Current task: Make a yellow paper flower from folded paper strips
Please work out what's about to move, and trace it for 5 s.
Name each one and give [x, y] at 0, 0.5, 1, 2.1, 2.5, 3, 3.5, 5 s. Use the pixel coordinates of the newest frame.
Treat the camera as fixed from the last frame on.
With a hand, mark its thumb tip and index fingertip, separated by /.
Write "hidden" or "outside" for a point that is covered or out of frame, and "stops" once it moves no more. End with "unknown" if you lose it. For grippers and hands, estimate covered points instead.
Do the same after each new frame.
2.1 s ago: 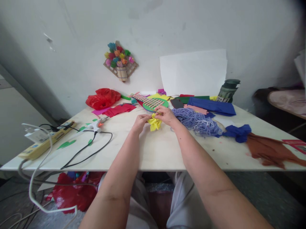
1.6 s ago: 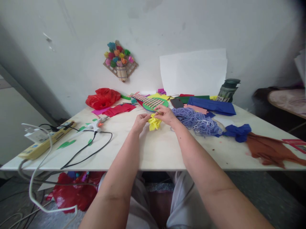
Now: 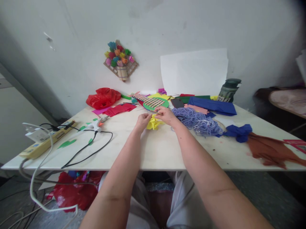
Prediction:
left hand: [153, 114]/[152, 119] [151, 116]/[151, 113] [153, 119]/[152, 117] [156, 120]/[154, 119] [154, 119]/[153, 119] [153, 118]/[152, 118] [154, 118]/[152, 118] [152, 117]/[152, 119]

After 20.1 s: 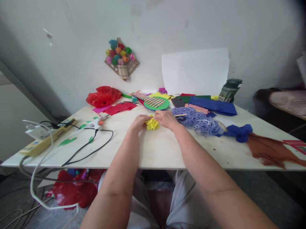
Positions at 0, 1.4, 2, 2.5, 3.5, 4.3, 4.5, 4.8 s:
left hand: [152, 118]/[151, 119] [151, 118]/[150, 118] [152, 116]/[149, 118] [153, 114]/[150, 117] [149, 113]/[150, 109] [151, 118]/[153, 115] stops

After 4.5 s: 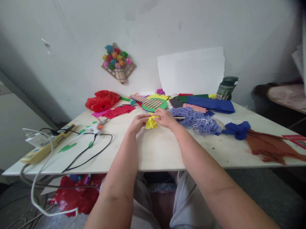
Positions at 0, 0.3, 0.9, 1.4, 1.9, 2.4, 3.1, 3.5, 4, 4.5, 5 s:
yellow paper flower: [152, 122] [151, 120] [150, 118] [149, 116] [153, 117] [155, 118] [155, 123] stops
thin wooden stick: [171, 118] [171, 117] [172, 116] [160, 106] hidden hidden hidden hidden hidden hidden hidden
left hand: [149, 120]/[151, 116] [148, 119]/[150, 116] [145, 117]/[146, 115] [144, 117]/[144, 114] [148, 118]/[149, 115] [149, 118]/[150, 115] [151, 119]/[151, 114] [151, 119]/[150, 114] [151, 118]/[151, 114] [151, 119]/[152, 117] [152, 120]/[152, 118]
right hand: [155, 118]/[151, 115] [156, 117]/[154, 116] [157, 116]/[156, 115] [159, 112]/[160, 113] [159, 110]/[160, 113] [161, 111]/[160, 113] [156, 114]/[156, 116] stops

